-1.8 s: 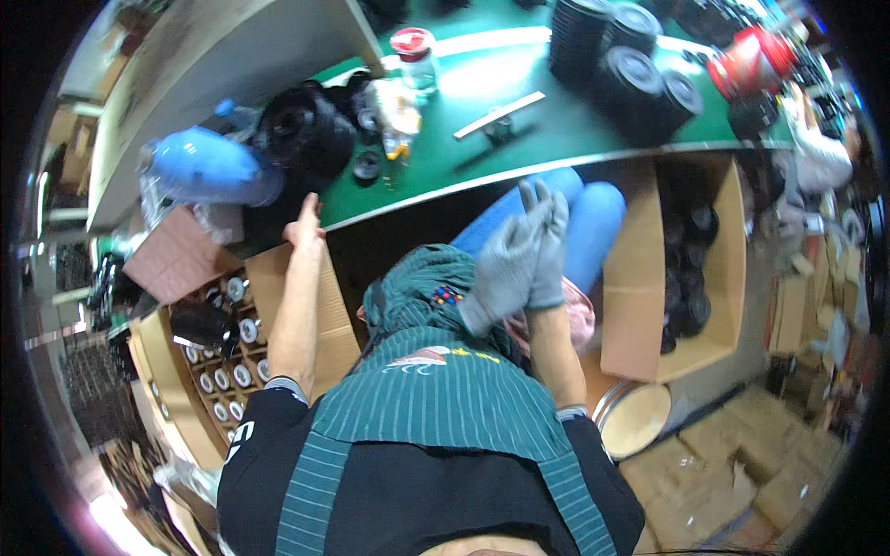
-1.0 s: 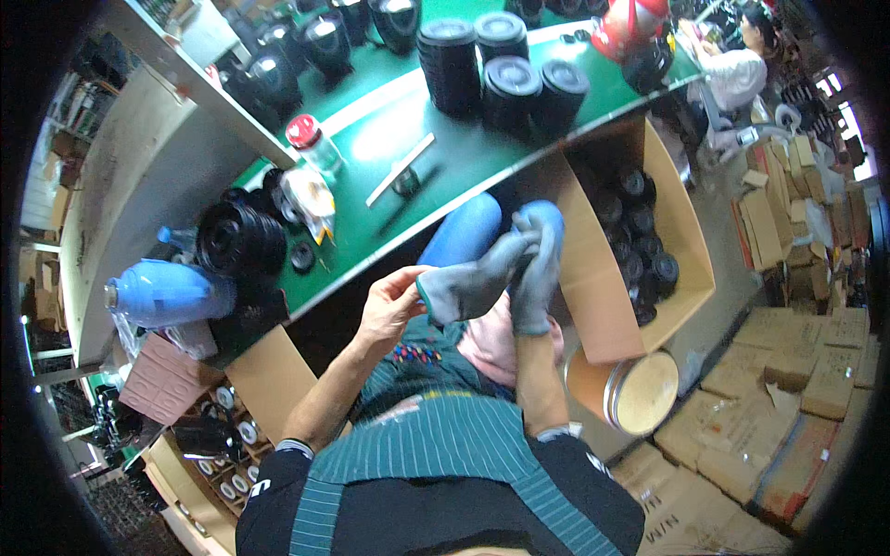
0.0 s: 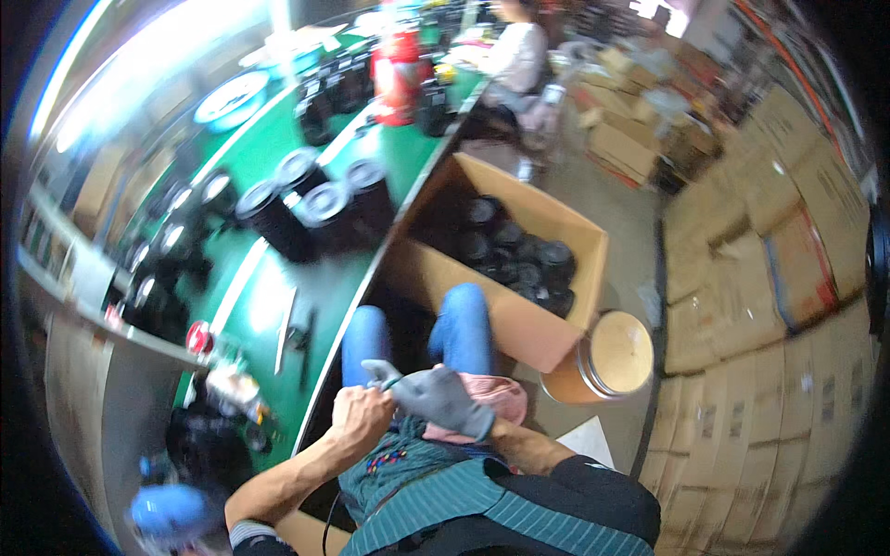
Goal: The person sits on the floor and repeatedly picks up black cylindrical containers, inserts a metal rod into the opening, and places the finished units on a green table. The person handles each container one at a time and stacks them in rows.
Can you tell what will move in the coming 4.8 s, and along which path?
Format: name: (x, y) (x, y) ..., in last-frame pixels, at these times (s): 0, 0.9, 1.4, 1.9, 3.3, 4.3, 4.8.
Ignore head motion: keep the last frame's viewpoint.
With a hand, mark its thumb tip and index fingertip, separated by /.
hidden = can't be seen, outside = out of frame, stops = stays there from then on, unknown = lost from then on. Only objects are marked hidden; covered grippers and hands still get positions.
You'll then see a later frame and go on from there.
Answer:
left hand: (376, 408)/(378, 405) (380, 313)/(384, 287) (339, 295)/(377, 290) (315, 264)/(307, 251) (357, 298)/(345, 297) (271, 250)/(264, 241) (228, 203)/(228, 183)
right hand: (399, 398)/(404, 395) (381, 386)/(396, 384) (368, 411)/(391, 410) (343, 386)/(372, 389) (354, 339)/(352, 322) (355, 346)/(370, 359) (397, 350)/(393, 362)

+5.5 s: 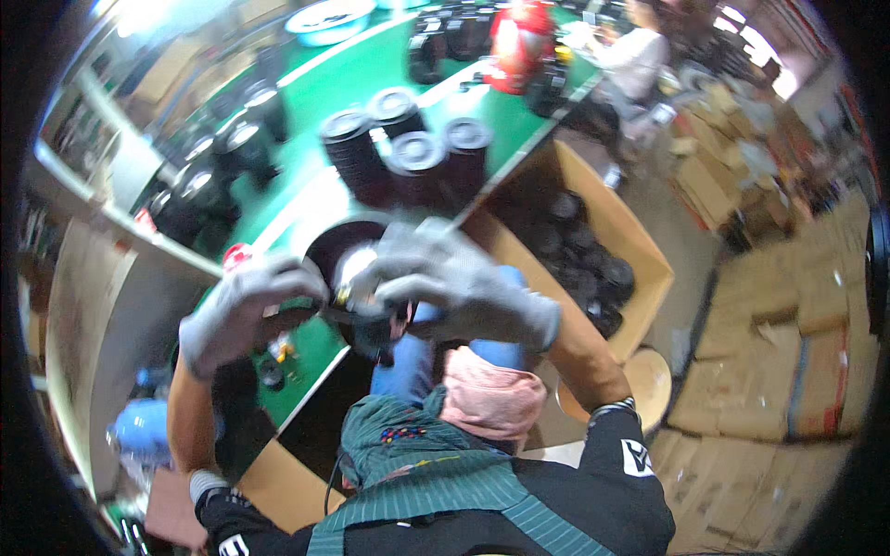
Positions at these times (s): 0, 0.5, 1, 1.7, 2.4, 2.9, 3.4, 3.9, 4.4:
glossy black thermos jug: (360, 282) (433, 328) (348, 325) (361, 335) (402, 353) (402, 354) (415, 355) (416, 368) (415, 370)
round black plastic base cap: (414, 152) (414, 152) (408, 200) (397, 296) (475, 338) (475, 341) (491, 338) (492, 353) (496, 358)
left hand: (309, 313)/(320, 294) (368, 357)/(368, 319) (286, 344)/(325, 327) (323, 340)/(351, 326) (325, 335)/(359, 326) (366, 346)/(367, 323) (382, 357)/(384, 325) (364, 361)/(367, 335) (361, 355)/(369, 330)
right hand: (417, 329)/(391, 289) (484, 343)/(494, 314) (348, 158)/(358, 125) (380, 340)/(355, 251) (460, 377)/(462, 287) (474, 354)/(466, 297) (489, 359)/(471, 300) (489, 323)/(457, 313) (484, 344)/(478, 310)

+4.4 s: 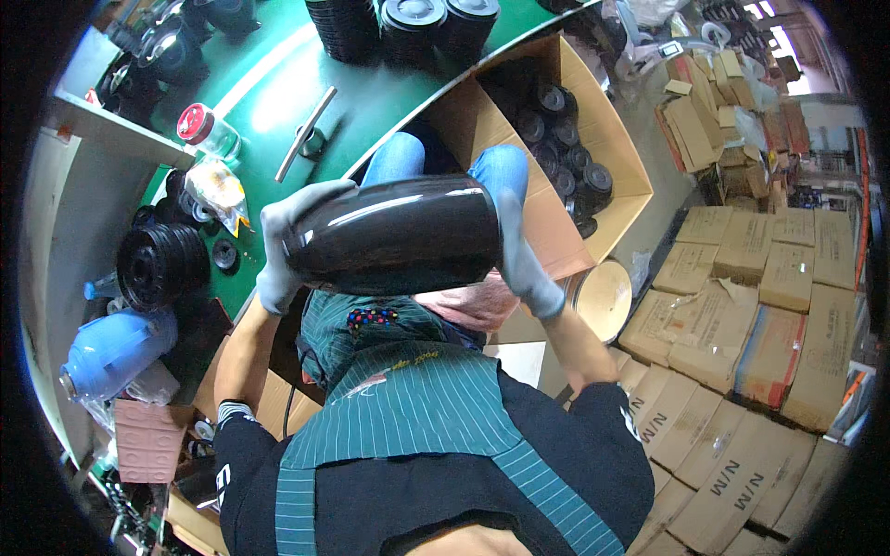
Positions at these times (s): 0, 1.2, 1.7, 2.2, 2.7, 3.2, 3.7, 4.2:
metal T-handle wrench: (307, 135) (379, 130) (457, 182) (445, 213) (442, 209) (435, 200) (297, 127) (293, 114)
glossy black thermos jug: (394, 236) (421, 257) (413, 271) (413, 271) (413, 271) (413, 271) (417, 264) (423, 184)
round black plastic base cap: (494, 225) (441, 216) (416, 219) (450, 238) (433, 236) (413, 218) (426, 236) (501, 149)
left hand: (332, 216)/(343, 187) (357, 151)/(359, 127) (496, 267)/(479, 193) (460, 250)/(437, 180) (445, 142)/(462, 174) (505, 165)/(489, 196) (296, 153)/(291, 141) (326, 237)/(311, 198)
right hand: (483, 207)/(471, 172) (531, 180)/(490, 155) (442, 145)/(415, 137) (456, 160)/(422, 157) (489, 309)/(499, 305) (386, 320)/(411, 300) (431, 297)/(444, 223) (493, 191)/(482, 162)

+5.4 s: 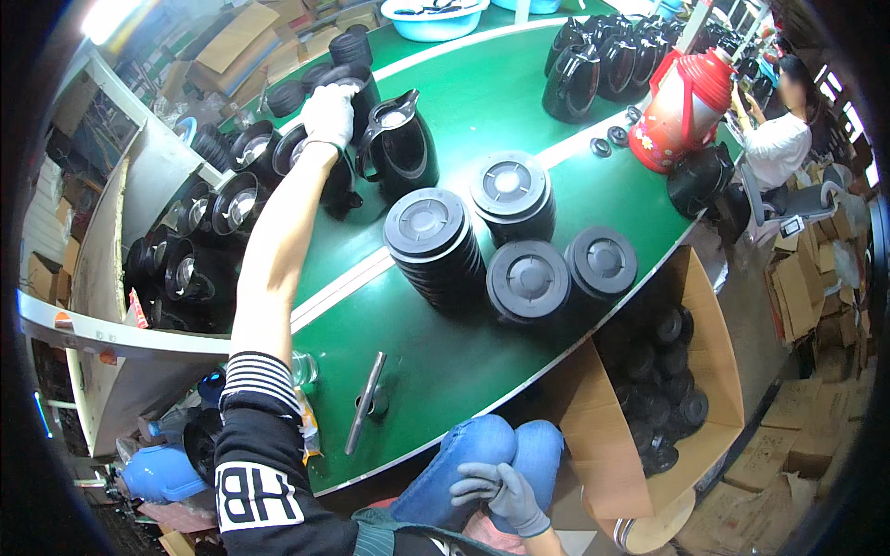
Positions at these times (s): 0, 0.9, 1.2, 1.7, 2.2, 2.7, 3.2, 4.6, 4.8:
metal T-handle wrench: (367, 403) (367, 403) (367, 403) (367, 403) (367, 403) (367, 403) (367, 403) (422, 410) (502, 544)
glossy black thermos jug: (349, 100) (380, 479) (363, 437) (391, 422) (408, 472) (431, 509) (421, 532) (475, 548) outside
round black plastic base cap: (528, 278) (528, 278) (528, 278) (497, 315) (470, 551) (513, 544) outside (491, 543) (485, 545)
left hand: (344, 106)/(352, 90) (310, 459)/(289, 421) (359, 449)/(360, 409) (376, 452)/(381, 419) (393, 502)/(410, 475) (377, 503)/(383, 476) (381, 520)/(390, 487) (413, 428)/(415, 397) (478, 532)/(509, 505)
right hand: (503, 464)/(459, 471) (422, 534)/(429, 524) (411, 515)/(423, 485) (470, 364)/(512, 286) outside/(456, 547) outside/(538, 495) outside/(521, 549) (554, 541)/(535, 474) (600, 520)/(558, 465)

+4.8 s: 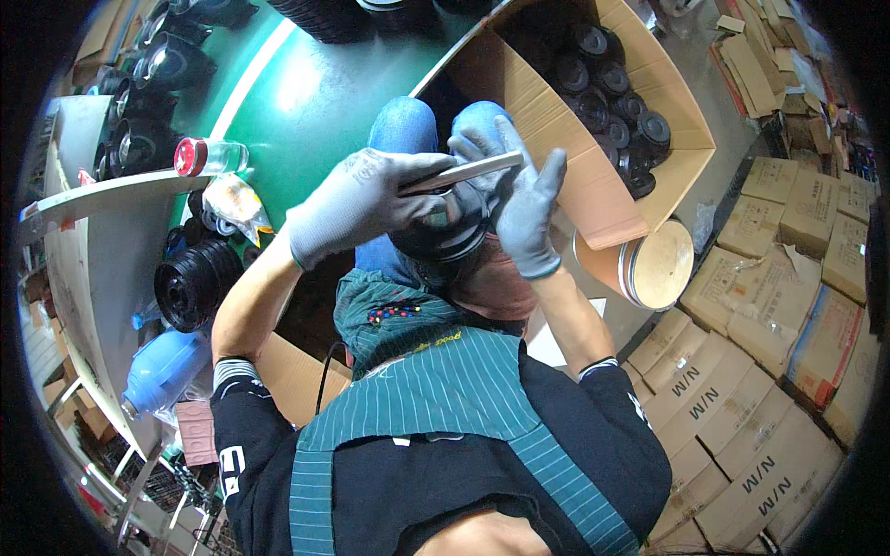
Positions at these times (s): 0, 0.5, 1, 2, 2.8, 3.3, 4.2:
metal T-handle wrench: (442, 182) (441, 214) (437, 240) (423, 198) (443, 242) (445, 233) (279, 148)
glossy black thermos jug: (439, 245) (439, 245) (439, 245) (439, 245) (439, 245) (439, 245) (440, 198)
round black plastic base cap: (439, 220) (438, 238) (431, 256) (438, 237) (435, 263) (427, 256) (501, 163)
left hand: (422, 198)/(442, 152) (406, 185)/(394, 136) (529, 164)/(567, 154) (430, 230)/(385, 226) (447, 184)/(421, 192) (502, 153)/(485, 167) (302, 177)/(262, 157)
right hand: (559, 150)/(491, 119) (487, 173)/(452, 154) (399, 363)/(420, 335) (500, 107)/(452, 104) (504, 290)/(509, 311) (433, 360)/(451, 349) (481, 233)/(503, 150)

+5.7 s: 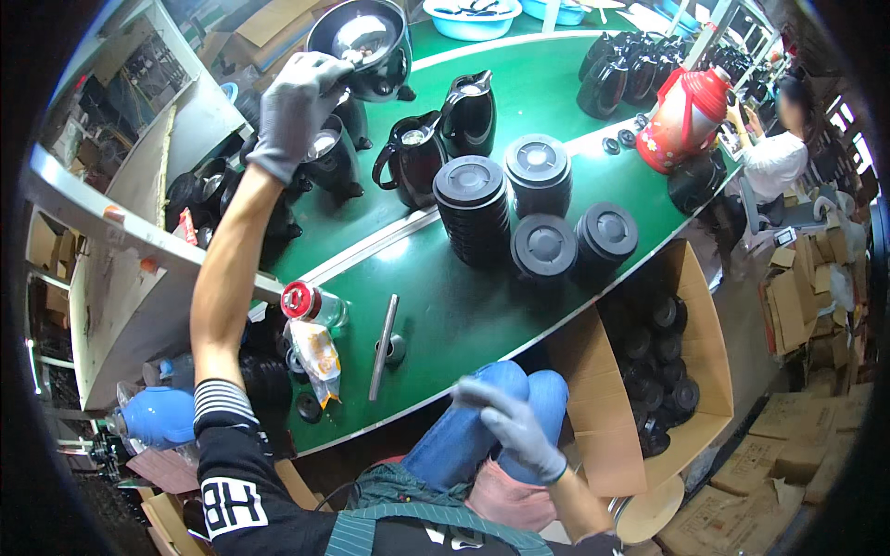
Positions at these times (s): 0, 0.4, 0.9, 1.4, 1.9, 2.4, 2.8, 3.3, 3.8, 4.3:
glossy black thermos jug: (363, 49) (410, 413) (432, 446) (398, 399) (412, 410) (423, 462) (421, 458) (438, 443) (440, 480) (407, 517)
round black plastic base cap: (544, 245) (544, 245) (544, 245) (539, 233) (472, 410) (491, 481) (481, 475) (514, 444) (516, 487) outside
left hand: (342, 89)/(345, 69) (349, 410)/(374, 402) (383, 429)/(377, 401) (375, 404)/(378, 384) (394, 414)/(405, 391) (397, 441)/(423, 430) (401, 434)/(422, 433) (360, 399)/(394, 393) (391, 443)/(391, 411) (410, 505)/(440, 461)
right hand: (479, 416)/(461, 385) (463, 445)/(433, 416) (477, 469)/(497, 428) (514, 254)/(547, 205) (451, 466)/(466, 379) (456, 521)/(482, 464) (457, 515)/(478, 452) (518, 477)/(518, 408) (523, 484)/(532, 415) outside/(416, 547)

